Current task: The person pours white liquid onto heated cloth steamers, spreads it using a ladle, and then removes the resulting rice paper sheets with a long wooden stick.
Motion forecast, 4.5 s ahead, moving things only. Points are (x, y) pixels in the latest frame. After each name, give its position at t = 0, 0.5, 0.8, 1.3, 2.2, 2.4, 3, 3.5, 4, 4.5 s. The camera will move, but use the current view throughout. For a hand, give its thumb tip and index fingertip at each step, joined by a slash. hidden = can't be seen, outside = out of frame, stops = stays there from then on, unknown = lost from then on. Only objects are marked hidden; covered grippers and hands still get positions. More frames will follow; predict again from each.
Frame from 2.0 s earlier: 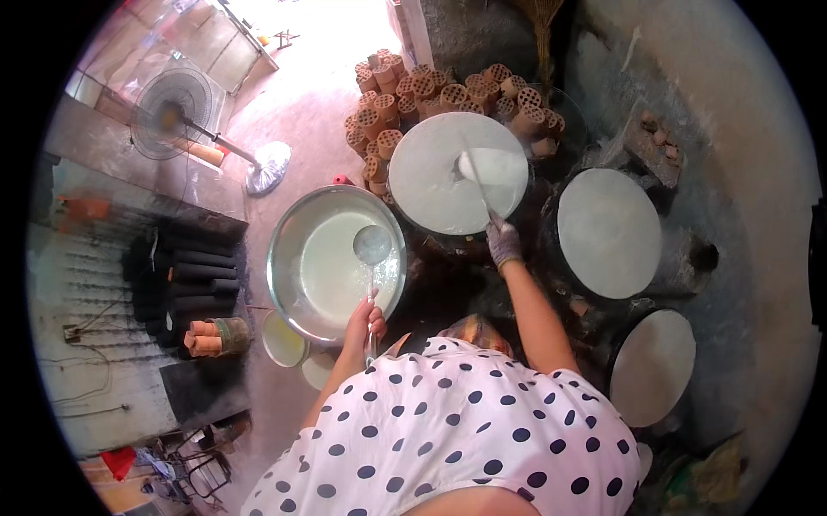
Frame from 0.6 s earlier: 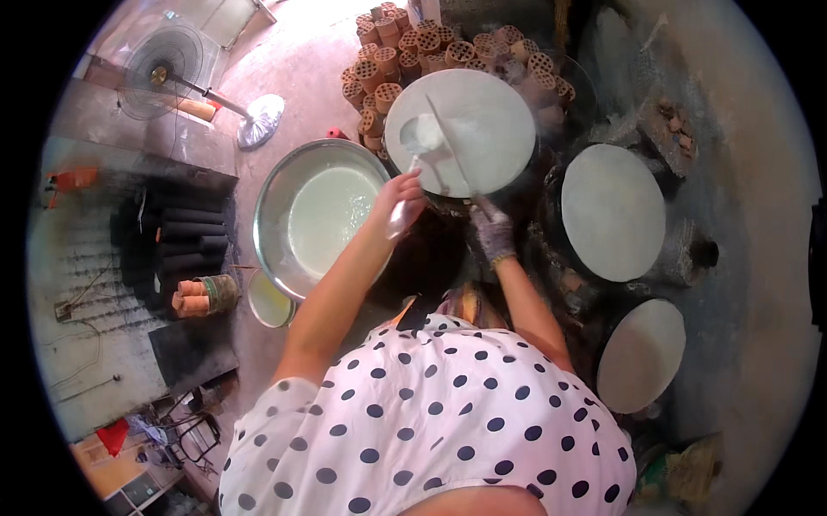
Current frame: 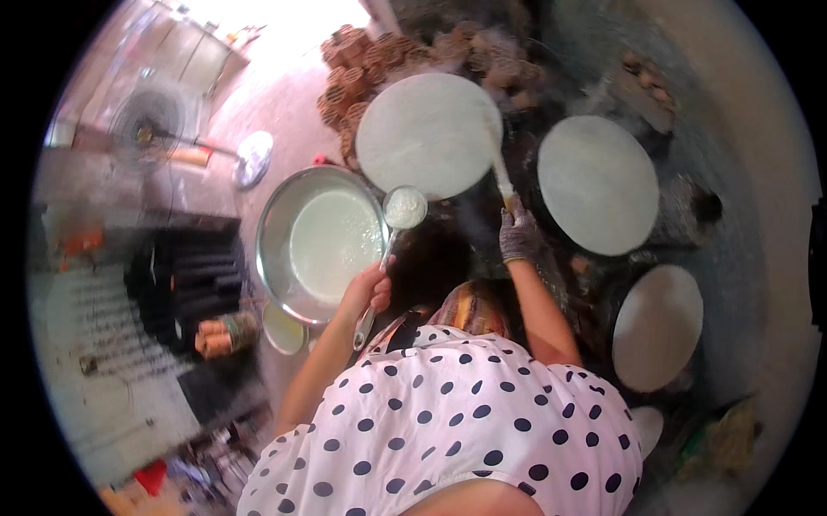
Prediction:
metal ladle: (399, 222) (532, 330) (579, 364) (599, 351) (581, 312) (583, 294) (597, 393) (536, 476) (520, 489) (391, 389)
long flat wooden stick: (500, 172) (539, 362) (569, 422) (706, 346) (743, 339) (725, 376) outside outside outside (491, 407)
round white rice paper sheet: (658, 328) (658, 328) (658, 328) (658, 328) (675, 330) (667, 329) outside outside outside outside
left hand: (383, 269)/(395, 258) (476, 331)/(494, 335) (531, 364)/(541, 365) (555, 381)/(565, 372) (535, 352)/(552, 341) (533, 360)/(544, 335) (559, 388)/(563, 392) (506, 471)/(510, 472) (486, 487)/(493, 489) (362, 408)/(377, 406)
right hand: (499, 218)/(506, 209) (505, 397)/(518, 394) (524, 435)/(522, 433) (679, 362)/(672, 368) (711, 360)/(708, 361) (692, 378)/(686, 384) outside outside outside (466, 441)/(473, 431)

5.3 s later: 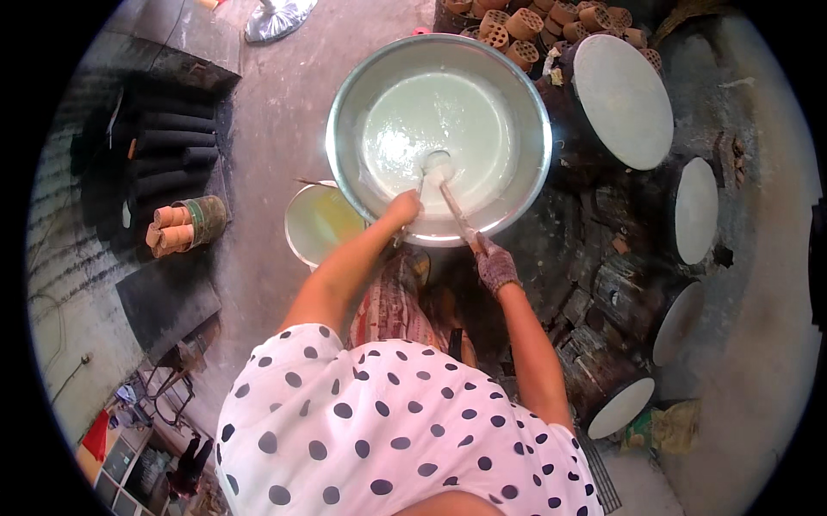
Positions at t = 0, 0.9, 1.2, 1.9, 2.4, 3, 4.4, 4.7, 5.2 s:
metal ladle: (433, 174) (462, 102) (600, 232) (693, 355) (688, 335) (696, 323) (690, 282) (685, 282) (681, 283)
long flat wooden stick: (457, 214) (522, 241) (571, 281) (642, 388) (656, 358) (652, 349) (687, 310) (686, 316) (681, 306)
left hand: (417, 198)/(419, 199) (404, 130)/(429, 126) (560, 238)/(566, 245) (681, 346)/(679, 345) (677, 330)/(673, 328) (686, 318)/(686, 312) (673, 291)/(673, 289) (667, 292)/(667, 291) (664, 292)/(665, 292)
right hand: (482, 246)/(483, 233) (533, 255)/(545, 234) (547, 333)/(569, 324) (612, 402)/(619, 406) (640, 360)/(641, 363) (645, 340)/(640, 341) (667, 332)/(664, 328) (670, 329)/(668, 327) (665, 326)/(664, 324)

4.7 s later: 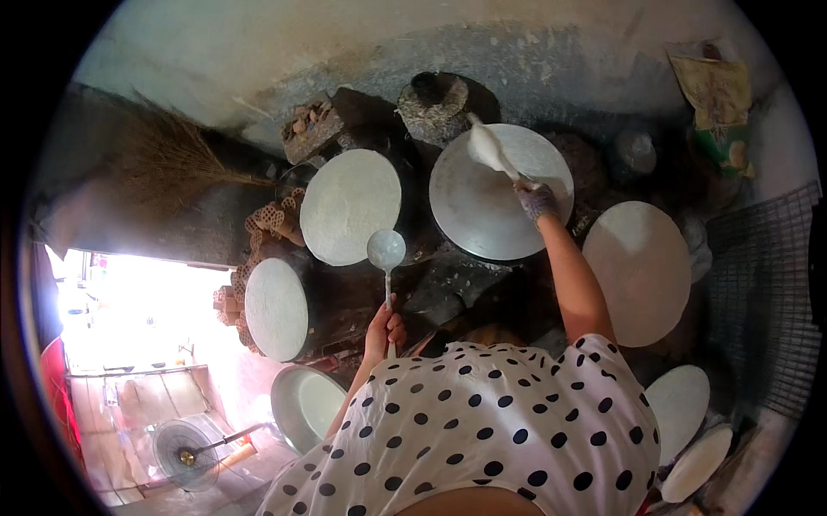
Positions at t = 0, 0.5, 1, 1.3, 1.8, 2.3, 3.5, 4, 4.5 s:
metal ladle: (386, 262) (389, 266) (380, 263) (389, 267) (393, 290) (379, 302) (383, 305) (410, 288) (402, 279)
long flat wooden stick: (501, 157) (487, 173) (491, 192) (490, 196) (505, 187) (532, 183) (477, 233) (495, 244) (543, 217)
left hand: (386, 307)/(394, 296) (389, 308)/(396, 297) (383, 307)/(389, 298) (390, 312)/(397, 303) (394, 336)/(401, 323) (382, 338)/(387, 330) (376, 343)/(385, 334) (402, 326)/(410, 320) (396, 322)/(407, 312)
right hand: (519, 189)/(524, 185) (515, 200)/(521, 190) (537, 207)/(541, 196) (535, 215)/(541, 200) (540, 199)/(539, 186) (533, 244)/(537, 234) (487, 275)/(487, 289) (514, 286)/(513, 297) (541, 244)/(546, 230)

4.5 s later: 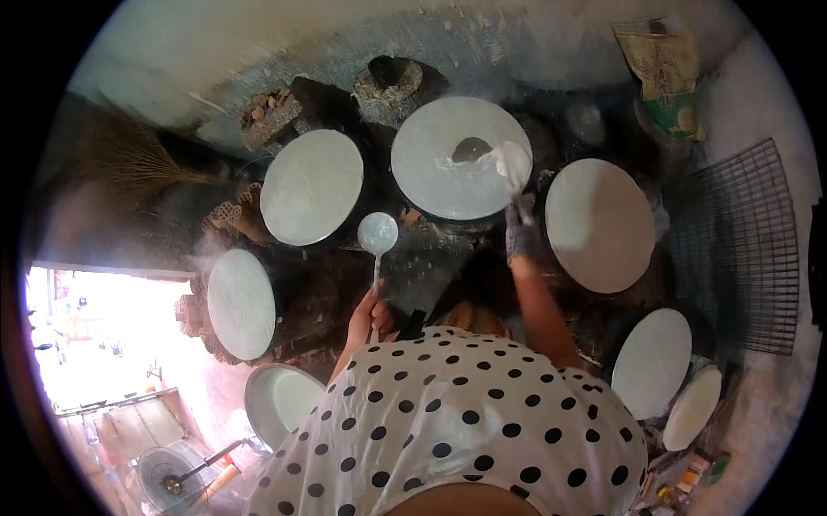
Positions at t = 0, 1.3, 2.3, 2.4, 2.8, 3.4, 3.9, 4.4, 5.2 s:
metal ladle: (377, 246) (434, 170) (424, 274) (446, 271) (509, 240) (496, 252) (490, 243) (473, 242) (485, 237)
long flat wooden stick: (512, 181) (505, 207) (445, 282) (495, 277) (663, 244) (651, 184) (669, 173) (685, 178) (661, 291)
round white rice paper sheet: (600, 226) (600, 226) (600, 226) (600, 226) (600, 226) (598, 230) (619, 226) (630, 226) (607, 243)
left hand: (373, 292)/(384, 281) (432, 205)/(435, 199) (380, 309)/(397, 306) (397, 318)/(415, 314) (474, 294)/(483, 282) (477, 298)/(487, 288) (466, 289)/(480, 280) (448, 290)/(462, 278) (457, 281)/(469, 271)
right hand: (512, 206)/(515, 194) (504, 245)/(515, 232) (460, 306)/(464, 287) (499, 320)/(508, 308) (639, 284)/(639, 291) (648, 232)/(655, 237) (658, 227)/(663, 231) (670, 234)/(676, 238) (640, 290)/(631, 299)

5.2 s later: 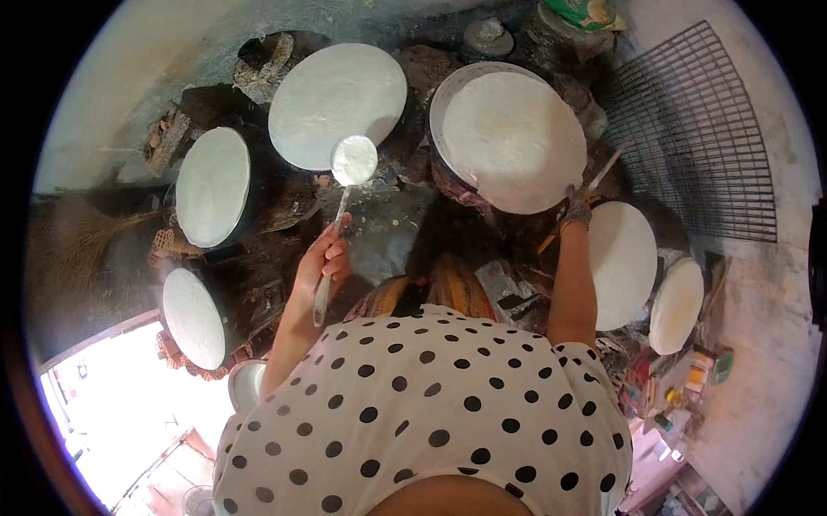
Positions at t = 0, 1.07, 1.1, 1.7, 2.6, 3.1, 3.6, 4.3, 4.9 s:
metal ladle: (350, 177) (563, 191) (565, 191) (568, 138) (504, 61) (395, 107) (386, 174) (386, 201) (379, 204)
long flat wooden stick: (597, 179) (670, 276) (668, 279) (686, 327) (552, 148) (547, 137) (528, 108) (505, 107) (516, 99)
round white rice paper sheet: (513, 142) (687, 303) (683, 300) (677, 304) stops
left hand: (333, 230)/(347, 216) (530, 231)/(539, 223) (530, 232)/(540, 223) (533, 164)/(534, 158) (466, 104)/(473, 84) (373, 171)/(382, 167) (380, 234)/(387, 217) (386, 258)/(386, 238) (383, 261)/(383, 241)
right hand: (572, 184)/(565, 195) (669, 324)/(672, 322) (665, 325)/(668, 323) (658, 333)/(663, 331) (536, 194)/(547, 191) (534, 174)/(543, 174) (530, 147)/(537, 147) (528, 145)/(534, 142) (535, 139)/(540, 132)

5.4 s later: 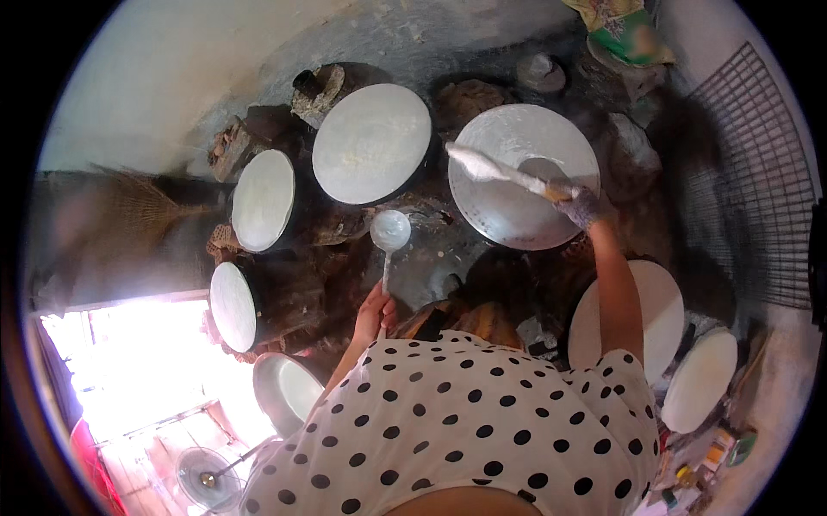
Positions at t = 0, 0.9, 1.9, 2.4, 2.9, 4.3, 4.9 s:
metal ladle: (389, 244) (378, 275) (337, 288) (362, 271) (403, 251) (400, 262) (421, 259)
long flat wooden stick: (513, 175) (556, 226) (517, 224) (537, 229) (573, 222) (572, 208) (560, 186)
left hand: (386, 295)/(389, 277) (378, 325)/(382, 307) (332, 332)/(340, 316) (354, 319)/(362, 300) (379, 305)/(387, 285) (384, 314)/(393, 293) (404, 304)/(412, 299)
right hand: (555, 202)/(561, 188) (590, 249)/(590, 231) (502, 255)/(491, 266) (529, 274)/(523, 280) (560, 263)/(552, 274) (559, 234)/(561, 229) (558, 234)/(563, 225)

